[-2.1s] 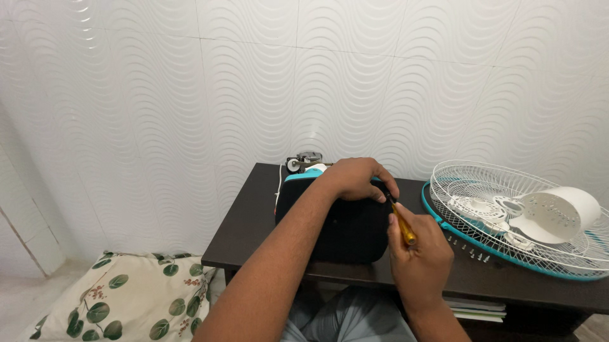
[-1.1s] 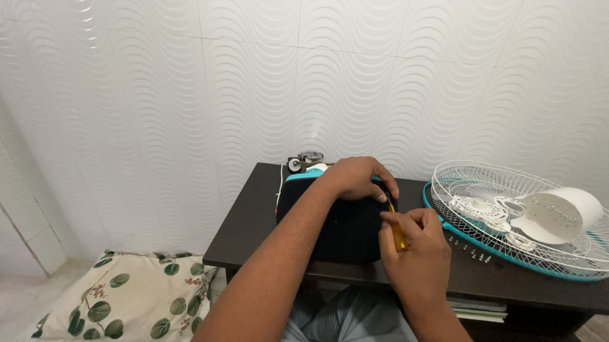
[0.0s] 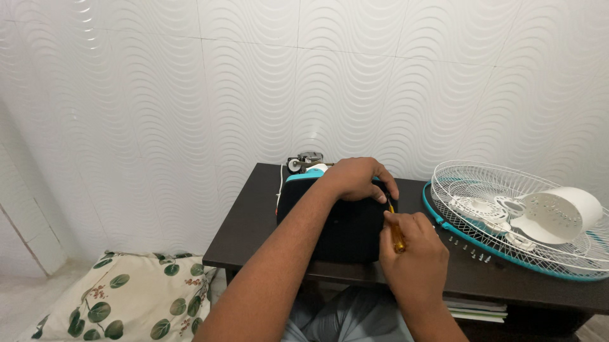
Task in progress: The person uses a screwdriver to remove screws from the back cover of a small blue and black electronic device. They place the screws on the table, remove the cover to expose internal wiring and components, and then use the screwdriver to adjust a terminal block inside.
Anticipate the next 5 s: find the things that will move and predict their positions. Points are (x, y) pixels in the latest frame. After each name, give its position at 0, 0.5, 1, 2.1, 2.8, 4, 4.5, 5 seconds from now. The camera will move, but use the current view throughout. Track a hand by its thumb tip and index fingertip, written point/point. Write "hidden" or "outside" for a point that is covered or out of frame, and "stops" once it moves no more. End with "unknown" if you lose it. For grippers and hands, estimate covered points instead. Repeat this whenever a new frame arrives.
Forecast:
yellow-handled screwdriver: (396, 231) (396, 232) (426, 235) (417, 248) (414, 258) stops
small cover screw: hidden hidden hidden hidden (397, 259) (415, 255) (510, 276) (504, 273)
left hand: (384, 205)/(393, 197) (384, 205)/(393, 198) (389, 206)/(398, 201) (386, 262)/(407, 247) (392, 261)/(393, 226) (395, 261)/(393, 232) (395, 263)/(392, 241) (396, 265)/(394, 244)
right hand: (385, 225)/(389, 215) (385, 226)/(391, 216) (408, 224)/(414, 208) (402, 258)/(402, 237) (397, 265)/(395, 248) (413, 259)/(416, 251) (510, 277)/(514, 276) (506, 276)/(510, 276)

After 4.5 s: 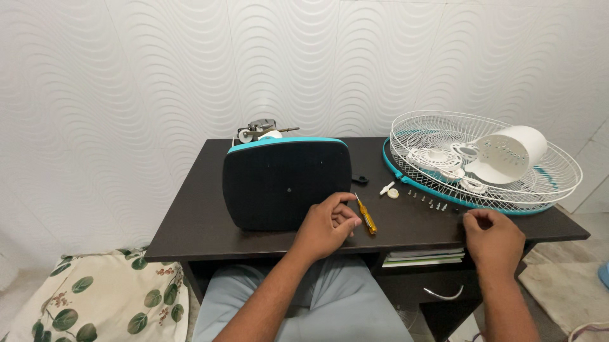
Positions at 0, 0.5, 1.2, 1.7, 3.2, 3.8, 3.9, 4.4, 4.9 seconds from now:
black vented base cover: (287, 187) (287, 187) (287, 187) (290, 177) (297, 175) (313, 172) (322, 171) (389, 113) (388, 95)
small cover screw: (467, 214) (463, 212) (453, 208) stops
left hand: (358, 221)/(354, 199) (359, 222)/(356, 202) (311, 215)/(317, 202) (263, 184)/(221, 171) (265, 179)/(237, 179) (271, 182)/(245, 165) (273, 184)/(253, 166) (267, 179)/(242, 166) (266, 182)/(241, 164)
right hand: (468, 214)/(472, 213) (465, 214)/(469, 213) (407, 202)/(411, 206) (332, 187)/(347, 170) (328, 181)/(354, 179) (373, 182)/(373, 173) (385, 184)/(386, 173) (455, 131)/(473, 115) (402, 112)/(397, 100)

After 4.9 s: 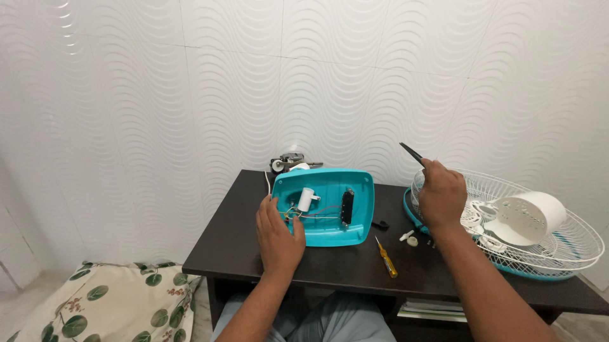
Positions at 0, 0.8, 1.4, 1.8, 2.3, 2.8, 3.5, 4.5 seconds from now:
yellow-handled screwdriver: (387, 259) (387, 259) (382, 258) (383, 260) (357, 260) (360, 260) (358, 247) (361, 249)
black vented base cover: (415, 155) (447, 195) (443, 199) stops
left hand: (295, 218)/(274, 198) (294, 221)/(276, 200) (326, 243)/(328, 236) (339, 235)/(335, 225) (338, 233)/(340, 219) (341, 240)/(342, 216) (346, 240)/(346, 221) (327, 224)/(322, 242)
right hand: (427, 171)/(423, 160) (417, 194)/(420, 182) (371, 259)/(382, 246) (388, 268)/(387, 266) (357, 251)/(352, 255) (357, 250)/(358, 252) (357, 249)/(358, 250) (361, 254)/(361, 248)

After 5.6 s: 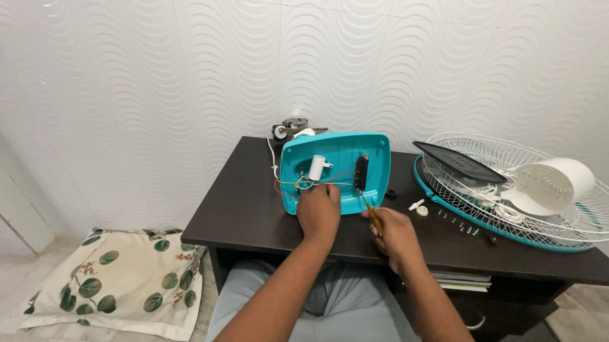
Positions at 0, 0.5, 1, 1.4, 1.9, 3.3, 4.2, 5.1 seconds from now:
right hand: (379, 209)/(365, 217) (369, 211)/(365, 207) (371, 213)/(372, 217) (370, 215)/(377, 210) (371, 212)/(380, 213) (367, 213)/(375, 214) (368, 217)/(371, 213) (363, 214)/(375, 204)

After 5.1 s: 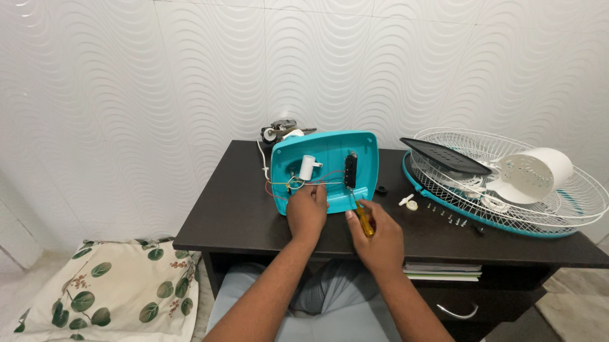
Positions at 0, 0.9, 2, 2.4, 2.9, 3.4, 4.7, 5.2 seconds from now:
left hand: (322, 185)/(324, 198) (322, 186)/(324, 199) (324, 185)/(324, 198) (324, 185)/(324, 197) (345, 196)/(342, 198) (342, 205)/(355, 186) (341, 210)/(352, 189) (342, 210)/(352, 189)

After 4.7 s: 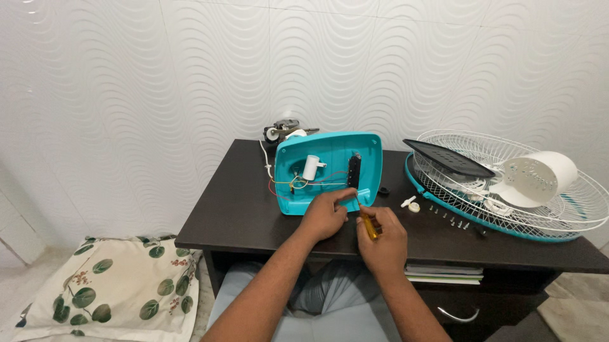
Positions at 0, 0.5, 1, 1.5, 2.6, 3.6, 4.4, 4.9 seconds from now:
right hand: (359, 218)/(362, 207) (361, 213)/(368, 212) (357, 217)/(364, 209) (361, 219)/(362, 209) (349, 223)/(355, 211) (352, 221)/(368, 211) (350, 196)/(357, 199) (352, 196)/(358, 198)

